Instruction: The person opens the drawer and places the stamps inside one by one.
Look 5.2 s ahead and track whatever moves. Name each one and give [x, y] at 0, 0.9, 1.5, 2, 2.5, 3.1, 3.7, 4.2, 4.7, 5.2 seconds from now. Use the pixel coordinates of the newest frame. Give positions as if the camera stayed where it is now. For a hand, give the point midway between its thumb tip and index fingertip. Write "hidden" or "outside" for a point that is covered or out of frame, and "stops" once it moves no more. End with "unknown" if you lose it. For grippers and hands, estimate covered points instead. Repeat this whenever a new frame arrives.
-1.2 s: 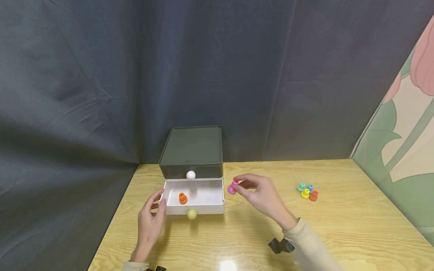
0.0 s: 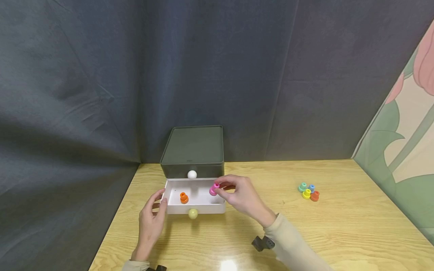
pink stamp: [214, 190] [199, 193] [195, 195] stops
right hand: [219, 189] [202, 192] [198, 195] [198, 196] [197, 194] [201, 191] [210, 191] [221, 190] [232, 190] [239, 190]

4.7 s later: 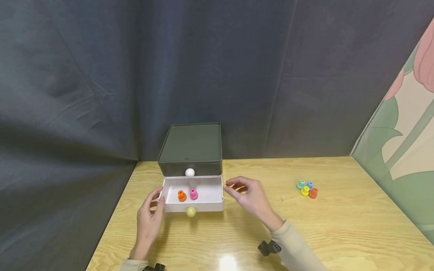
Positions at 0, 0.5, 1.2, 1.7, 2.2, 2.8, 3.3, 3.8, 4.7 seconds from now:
right hand: [230, 188] [238, 188] [247, 190] [254, 191] [263, 190] [278, 190] [291, 190] [305, 190] [312, 190]

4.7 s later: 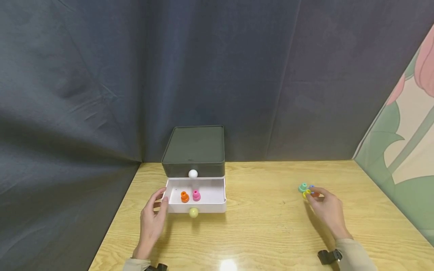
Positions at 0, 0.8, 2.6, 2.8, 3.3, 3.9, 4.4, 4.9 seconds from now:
yellow stamp: [306, 193] [306, 194] [303, 195] [303, 195] [300, 194] [295, 193] [293, 192] [286, 192]
right hand: [314, 193] [313, 193] [312, 193] [312, 193] [310, 192] [305, 192] [301, 191] [294, 190]

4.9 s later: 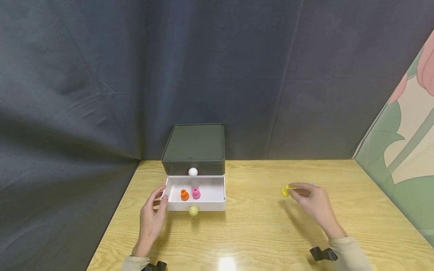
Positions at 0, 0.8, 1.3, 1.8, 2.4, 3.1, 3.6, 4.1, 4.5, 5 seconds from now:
yellow stamp: [286, 191] [276, 191] [271, 191] [262, 191] [250, 189] [230, 188] [219, 187] [213, 187] [210, 187] [206, 191]
right hand: [294, 189] [285, 188] [279, 188] [269, 189] [257, 186] [237, 186] [225, 186] [219, 186] [216, 185] [211, 189]

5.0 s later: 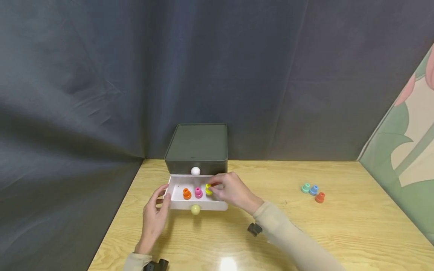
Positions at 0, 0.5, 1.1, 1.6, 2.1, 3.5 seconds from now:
right hand: [213, 188] [212, 191] [211, 191] [218, 185] [246, 186] [303, 195]

